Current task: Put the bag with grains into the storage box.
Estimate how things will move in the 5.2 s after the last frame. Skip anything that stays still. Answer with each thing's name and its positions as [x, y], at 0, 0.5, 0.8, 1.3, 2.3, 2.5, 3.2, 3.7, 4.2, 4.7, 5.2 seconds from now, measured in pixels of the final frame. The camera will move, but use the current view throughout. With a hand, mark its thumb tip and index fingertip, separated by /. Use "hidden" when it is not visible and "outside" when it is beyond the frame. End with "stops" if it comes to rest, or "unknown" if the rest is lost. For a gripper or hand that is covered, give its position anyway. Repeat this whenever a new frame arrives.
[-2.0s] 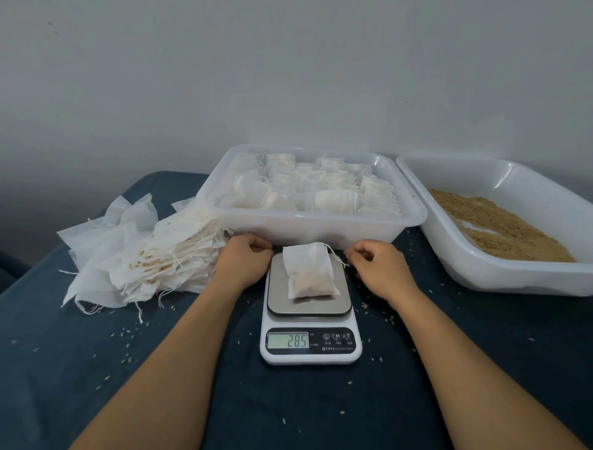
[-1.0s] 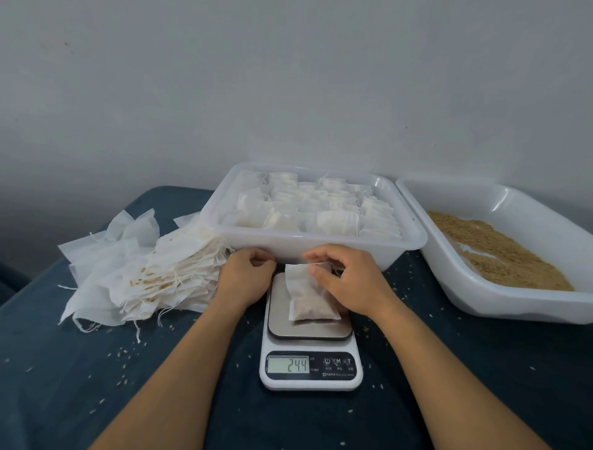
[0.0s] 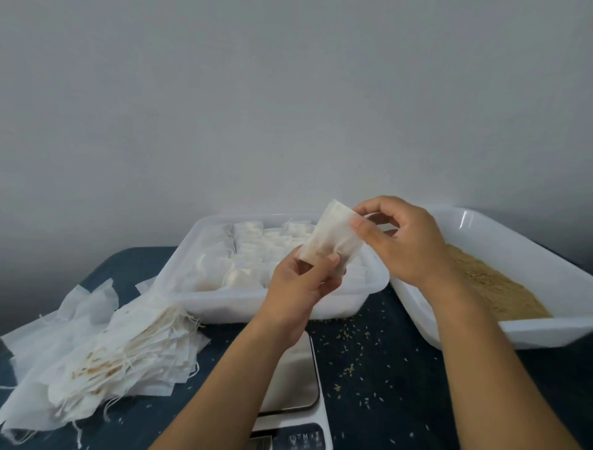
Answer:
small white drawstring bag of grains: [332, 238] [378, 231] [402, 233] [401, 233] [402, 233] [400, 234] [397, 234] [399, 233] [390, 249] [283, 297] [271, 350]
left hand: [337, 253]/[334, 249] [379, 246]/[372, 245] [399, 246]/[397, 240] [398, 244]/[396, 238] [397, 245]/[394, 240] [396, 245]/[393, 239] [392, 244]/[392, 236] [395, 244]/[394, 237] [385, 264]/[376, 245] [273, 277]/[278, 285] [257, 326]/[249, 310]
right hand: [354, 218]/[352, 216] [399, 231]/[388, 243] [420, 229]/[415, 248] [426, 226]/[422, 241] [427, 226]/[428, 246] [429, 224]/[423, 239] [430, 223]/[425, 242] [425, 226]/[422, 245] [393, 225]/[391, 222] [290, 280]/[285, 271] [277, 339]/[273, 317]

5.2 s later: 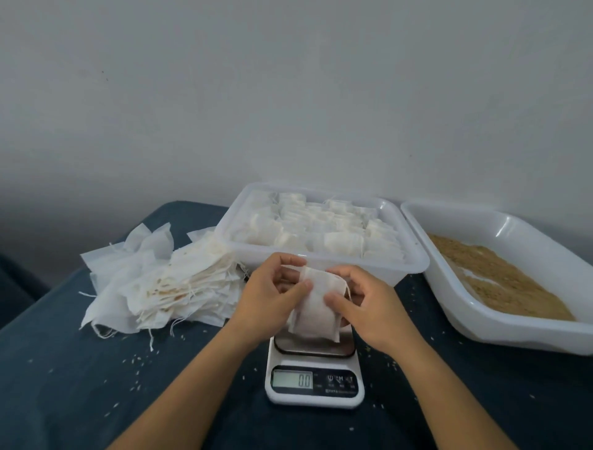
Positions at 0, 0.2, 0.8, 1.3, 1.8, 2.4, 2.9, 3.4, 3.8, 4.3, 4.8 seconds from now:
small white drawstring bag of grains: [317, 304] [312, 312] [314, 313] [314, 313] [314, 313] [314, 313] [315, 315] [378, 242] [432, 214] [460, 226] [467, 227]
left hand: [308, 281]/[304, 265] [302, 291]/[301, 271] [267, 289]/[272, 283] [270, 294]/[277, 288] [269, 292]/[277, 287] [281, 271]/[285, 265] [293, 272]/[291, 266] [385, 246]/[385, 239] [427, 213]/[425, 209] [456, 225]/[452, 218] [459, 227]/[457, 219]
right hand: [325, 295]/[325, 275] [320, 304]/[319, 278] [355, 290]/[352, 297] [354, 292]/[350, 298] [348, 280]/[341, 282] [330, 276]/[332, 282] [320, 288]/[328, 297] [389, 216]/[392, 219] [458, 212]/[449, 214] [476, 230]/[465, 235] [486, 227]/[476, 237]

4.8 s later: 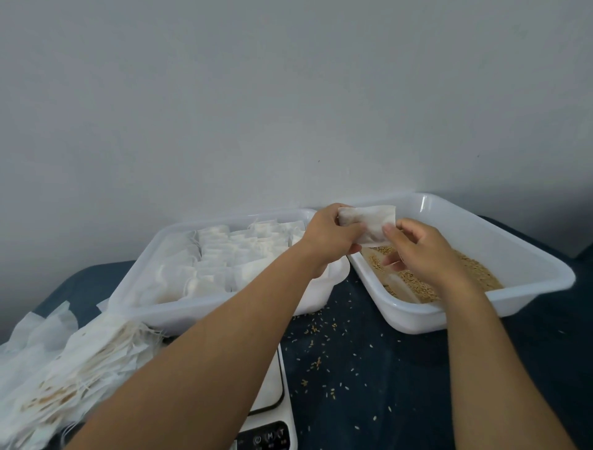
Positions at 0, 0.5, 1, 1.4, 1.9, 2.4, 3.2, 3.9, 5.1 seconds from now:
small white drawstring bag of grains: [369, 225] [364, 226] [334, 226] [360, 222] [345, 225] [348, 223] [241, 305] [231, 357] [244, 356]
left hand: [363, 227]/[360, 219] [359, 228]/[355, 218] [332, 234]/[327, 230] [357, 224]/[352, 219] [343, 230]/[338, 225] [347, 226]/[340, 225] [235, 292]/[239, 298] [212, 339]/[210, 347] [196, 352]/[199, 350]
right hand: [385, 221]/[379, 233] [386, 220]/[381, 229] [357, 222]/[352, 231] [383, 222]/[388, 241] [367, 225]/[365, 240] [380, 213]/[375, 215] [256, 275]/[250, 269] [237, 333]/[237, 334] [277, 316]/[276, 325]

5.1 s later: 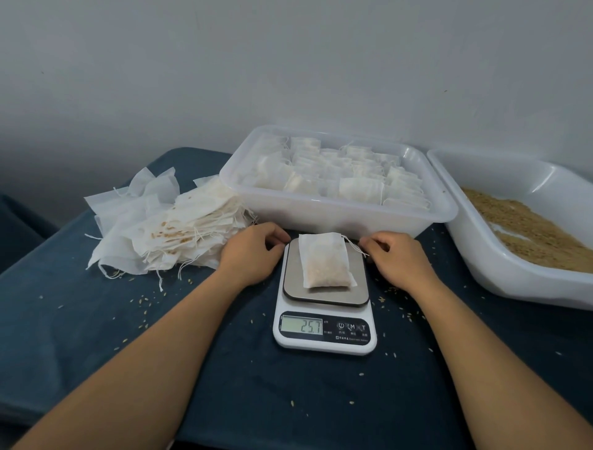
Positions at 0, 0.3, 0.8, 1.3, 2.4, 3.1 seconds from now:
small white drawstring bag of grains: [325, 261] [325, 261] [324, 254] [325, 220] [253, 166] [259, 165]
left hand: [283, 243]/[288, 242] [285, 242]/[288, 241] [279, 221]/[285, 217] [315, 219]/[314, 227] [261, 210]/[266, 218] [272, 220]/[271, 223]
right hand: [363, 237]/[357, 245] [363, 222]/[350, 235] [338, 222]/[342, 234] [337, 197]/[337, 206] [260, 169]/[270, 172] [277, 139]/[283, 122]

